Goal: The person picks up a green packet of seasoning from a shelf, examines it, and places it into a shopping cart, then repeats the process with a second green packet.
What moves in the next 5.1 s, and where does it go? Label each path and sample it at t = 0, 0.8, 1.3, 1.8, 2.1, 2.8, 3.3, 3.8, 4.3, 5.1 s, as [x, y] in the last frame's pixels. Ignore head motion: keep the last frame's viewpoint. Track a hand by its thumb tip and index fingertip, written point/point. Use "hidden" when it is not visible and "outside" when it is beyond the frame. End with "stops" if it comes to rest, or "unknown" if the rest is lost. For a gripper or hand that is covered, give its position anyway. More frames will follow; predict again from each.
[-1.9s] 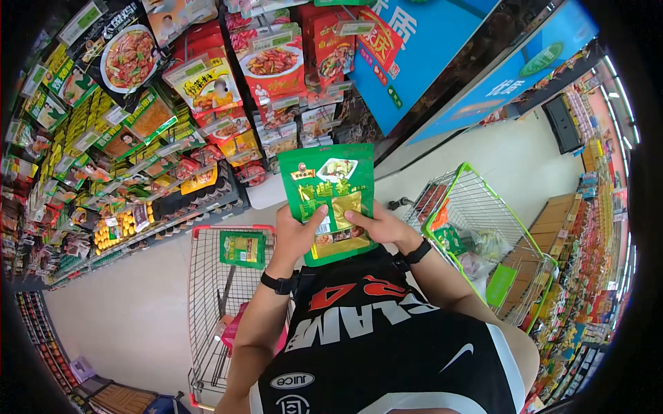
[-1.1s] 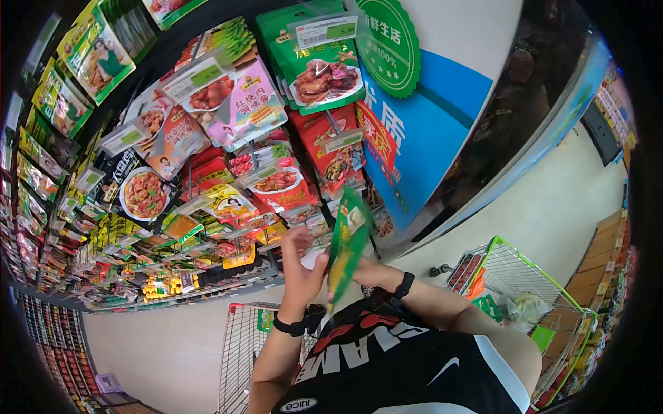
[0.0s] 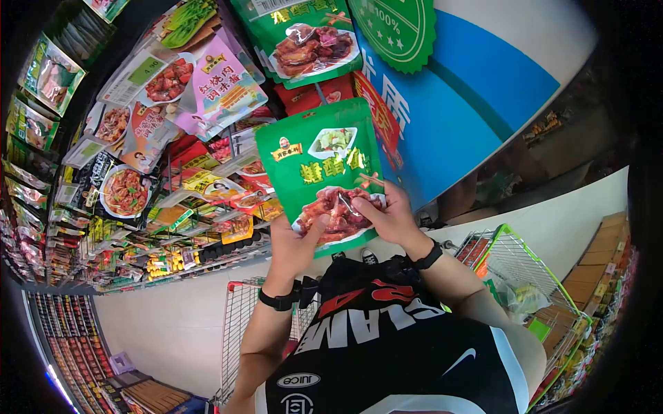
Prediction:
green seasoning packet: [324, 176] [314, 106] [324, 96] [308, 75] [309, 65] [314, 69] [314, 70] [318, 29] [325, 27] [307, 60]
clear plastic price tag holder: [282, 4] [282, 4] outside outside outside outside stops
left hand: [328, 217]/[322, 204] [305, 158]/[265, 108] [277, 70]/[258, 10] [262, 47]/outside [257, 50]/outside [297, 59]/[330, 30] [319, 57]/[327, 12] [311, 26]/outside [308, 40]/[323, 7] [382, 318]/[382, 311]
right hand: [354, 202]/[355, 183] [339, 163]/[349, 139] [351, 153]/[359, 131] [338, 129]/[341, 111] [338, 117]/[340, 106] [337, 116]/[344, 96] [328, 129]/[332, 107] [317, 253]/[318, 251] [344, 280]/[348, 279] [372, 347]/[371, 351]

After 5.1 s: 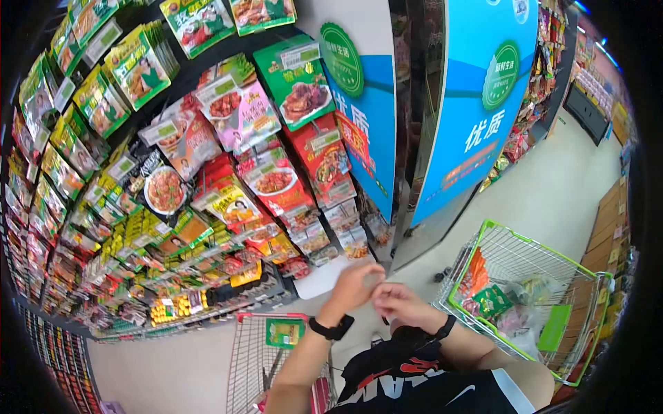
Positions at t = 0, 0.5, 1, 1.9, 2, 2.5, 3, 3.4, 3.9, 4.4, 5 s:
green seasoning packet: [491, 301] [491, 301] [491, 301] [487, 301] [489, 298] [501, 273] [455, 288] [391, 295] [338, 299] [358, 230] [331, 188]
left hand: [381, 277]/[379, 271] [395, 340]/[394, 336] [469, 335]/[468, 329] [469, 326]/[466, 320] [468, 325]/[465, 319] [457, 328]/[456, 321] [431, 313]/[418, 292] [378, 328]/[370, 313] [351, 332]/[324, 323] [398, 290]/[364, 249] [337, 195]/[326, 181]
right hand: [376, 298]/[377, 304] [424, 288]/[422, 283] [480, 284]/[476, 288] [485, 304]/[486, 308] [487, 301]/[487, 306] [505, 281]/[506, 281] [491, 281]/[491, 280] [438, 284]/[434, 280] [393, 324]/[366, 293] [399, 230]/[355, 239] [329, 195]/[347, 148]

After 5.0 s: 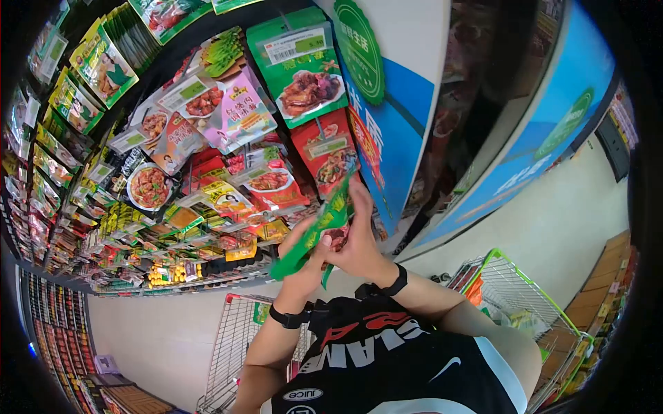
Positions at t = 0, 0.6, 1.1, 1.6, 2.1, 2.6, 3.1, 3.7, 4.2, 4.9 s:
green seasoning packet: [321, 230] [302, 154] [335, 132] [318, 102] [318, 98] [308, 93] [280, 63] [297, 67] [303, 70] [304, 70]
clear plastic price tag holder: [296, 45] [296, 45] [290, 39] [284, 23] [280, 29] [297, 45] stops
left hand: [327, 238]/[318, 217] [294, 150]/[286, 131] [275, 104]/[271, 68] [265, 88]/[272, 55] [272, 97]/[275, 65] [306, 105]/[312, 67] [317, 91]/[316, 53] [329, 119]/[327, 86] [335, 128]/[332, 93] [332, 131]/[323, 100]
right hand: [317, 240]/[347, 188] [306, 206]/[310, 174] [336, 164]/[345, 144] [324, 133]/[333, 111] [321, 129]/[330, 104] [317, 134]/[332, 105] [317, 170]/[322, 146] [309, 217]/[311, 211] [321, 253]/[321, 245] [336, 288]/[335, 278]

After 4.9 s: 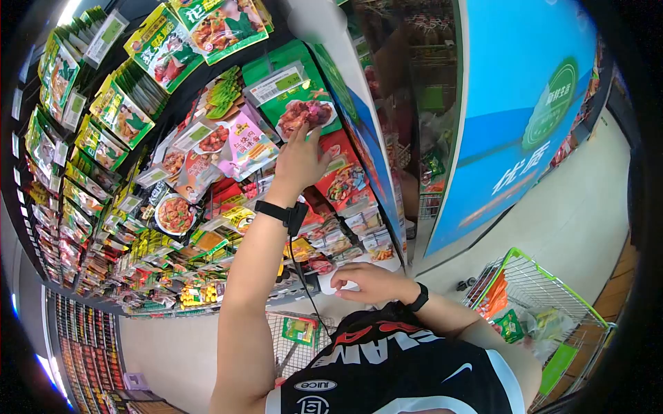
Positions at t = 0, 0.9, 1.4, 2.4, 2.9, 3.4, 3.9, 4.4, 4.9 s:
green seasoning packet: [508, 327] [508, 327] [508, 327] [503, 325] [513, 323] [487, 331] [345, 362] [345, 356] [331, 313]
left hand: [327, 153]/[316, 125] [399, 381]/[415, 358] [438, 364]/[441, 352] [455, 368]/[451, 362] [442, 364]/[441, 357] [421, 365]/[425, 358] [338, 378]/[336, 360] [332, 373]/[328, 363] [314, 321]/[316, 320]
right hand: [339, 295]/[339, 287] [378, 376]/[379, 367] [425, 374]/[430, 358] [486, 338]/[483, 341] [510, 326]/[509, 330] [482, 355]/[489, 362] [382, 380]/[390, 381] [367, 364]/[365, 360] [360, 325]/[350, 314]

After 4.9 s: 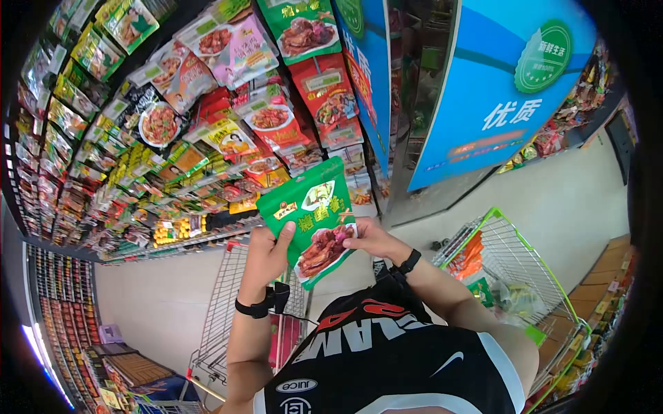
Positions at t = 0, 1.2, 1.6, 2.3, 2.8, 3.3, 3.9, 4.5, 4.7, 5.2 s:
green seasoning packet: [313, 221] [311, 71] [324, 59] [314, 34] [314, 32] [306, 27] [295, 16] [301, 23] stops
left hand: [295, 225]/[297, 227] [279, 45]/[246, 15] [272, 24]/outside [265, 25]/outside [269, 28]/outside [288, 42]/[289, 18] [301, 117]/[306, 100] [347, 186]/[358, 183] [348, 231]/[365, 245] [464, 329]/[477, 328]
right hand: [341, 245]/[331, 232] [320, 98]/[330, 83] [327, 83]/[342, 70] [319, 57]/[334, 39] [320, 56]/[331, 40] [313, 48]/[334, 30] [307, 51]/[317, 28] [312, 112]/[313, 113] [325, 170]/[325, 167] [485, 272]/[480, 265]

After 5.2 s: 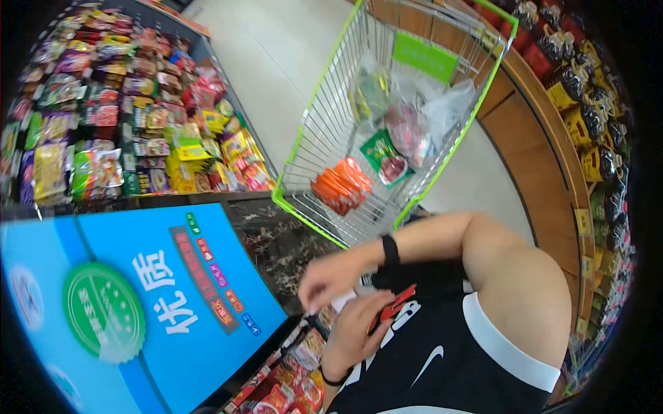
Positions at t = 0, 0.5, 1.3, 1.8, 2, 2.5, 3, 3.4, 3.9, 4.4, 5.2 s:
green seasoning packet: [385, 157] [385, 157] [372, 160] [363, 165] [328, 195] [336, 404] [354, 411] outside outside outside outside
left hand: [388, 319]/[389, 296] [402, 249]/[390, 230] [389, 277]/[373, 265] [396, 306]/[379, 291] [379, 326]/[364, 315] [339, 401]/[336, 399] [396, 387]/[372, 390] outside/[354, 411] outside outside outside
right hand: [316, 313]/[313, 311] [373, 163]/[380, 165] [372, 172]/[370, 175] [357, 166]/[364, 171] [332, 194]/[334, 200] [301, 388]/[308, 410] [340, 413]/[338, 408] [335, 413]/[335, 408] outside outside/[245, 411] [224, 413]/[213, 406]

